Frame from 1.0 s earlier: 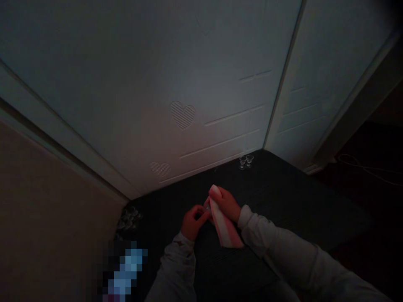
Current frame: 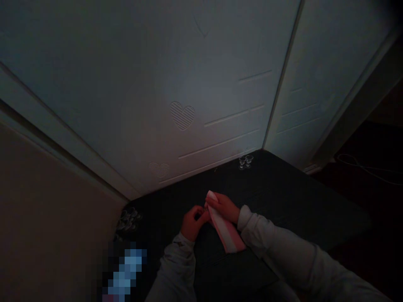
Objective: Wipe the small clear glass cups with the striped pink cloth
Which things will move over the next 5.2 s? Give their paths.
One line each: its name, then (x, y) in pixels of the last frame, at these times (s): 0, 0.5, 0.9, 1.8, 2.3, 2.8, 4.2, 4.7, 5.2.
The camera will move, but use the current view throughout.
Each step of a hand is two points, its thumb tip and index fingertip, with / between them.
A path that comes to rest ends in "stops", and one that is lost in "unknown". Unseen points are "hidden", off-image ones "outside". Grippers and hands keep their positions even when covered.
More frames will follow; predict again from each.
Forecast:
pink and white striped cloth: (224, 225) (224, 224) (220, 221) (215, 218) (216, 221) stops
left hand: (208, 213)/(206, 215) (208, 213)/(207, 215) (208, 213)/(207, 214) (198, 204)/(200, 213) (200, 206)/(201, 214) (202, 207)/(202, 211) stops
right hand: (207, 199)/(206, 205) (207, 199)/(206, 205) (210, 193)/(209, 201) stops

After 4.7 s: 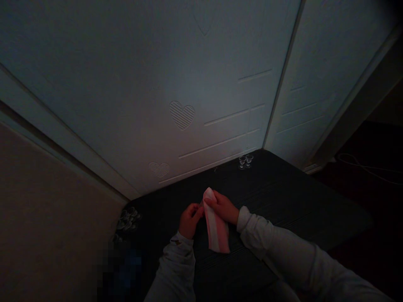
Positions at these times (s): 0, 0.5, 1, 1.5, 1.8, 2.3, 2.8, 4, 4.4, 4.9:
left hand: (203, 208)/(203, 211) (203, 208)/(202, 211) (202, 210)/(203, 210) (177, 228)/(173, 223) (158, 242)/(154, 240) (188, 216)/(181, 207) (200, 205)/(199, 199) (203, 207)/(201, 200) (201, 206)/(200, 202) (200, 205)/(200, 203)

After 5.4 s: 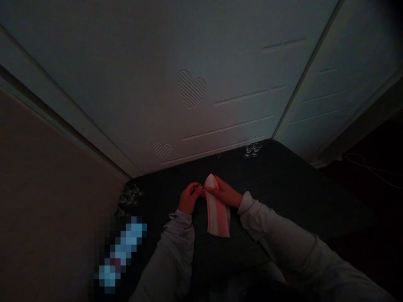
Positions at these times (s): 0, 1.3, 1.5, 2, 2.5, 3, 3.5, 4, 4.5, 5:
pink and white striped cloth: (217, 208) (214, 198) (213, 198) (212, 202) (213, 202) (213, 210) stops
left hand: (202, 187)/(201, 186) (203, 188)/(200, 184) (203, 189)/(200, 186) (205, 193)/(203, 187) (197, 184)/(197, 183) (205, 193)/(205, 188) (208, 195)/(213, 193) (206, 191)/(202, 182) stops
right hand: (207, 188)/(207, 183) (215, 175)/(208, 176) (214, 174)/(207, 176) (209, 181)/(203, 180) (208, 185)/(206, 180) (208, 194)/(203, 185) (208, 195)/(202, 189) (207, 194)/(201, 185) (204, 196)/(200, 182) (204, 194)/(201, 189)

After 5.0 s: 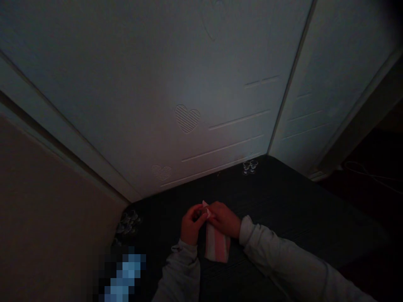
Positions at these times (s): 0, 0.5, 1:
pink and white striped cloth: (217, 237) (217, 228) (215, 215)
small clear glass cup: (201, 212) (201, 207) (195, 206)
left hand: (206, 215)/(202, 206) (202, 210)/(198, 203) (191, 208)/(189, 205)
right hand: (207, 218)/(203, 212) (210, 212)/(205, 204) (216, 201)/(212, 191)

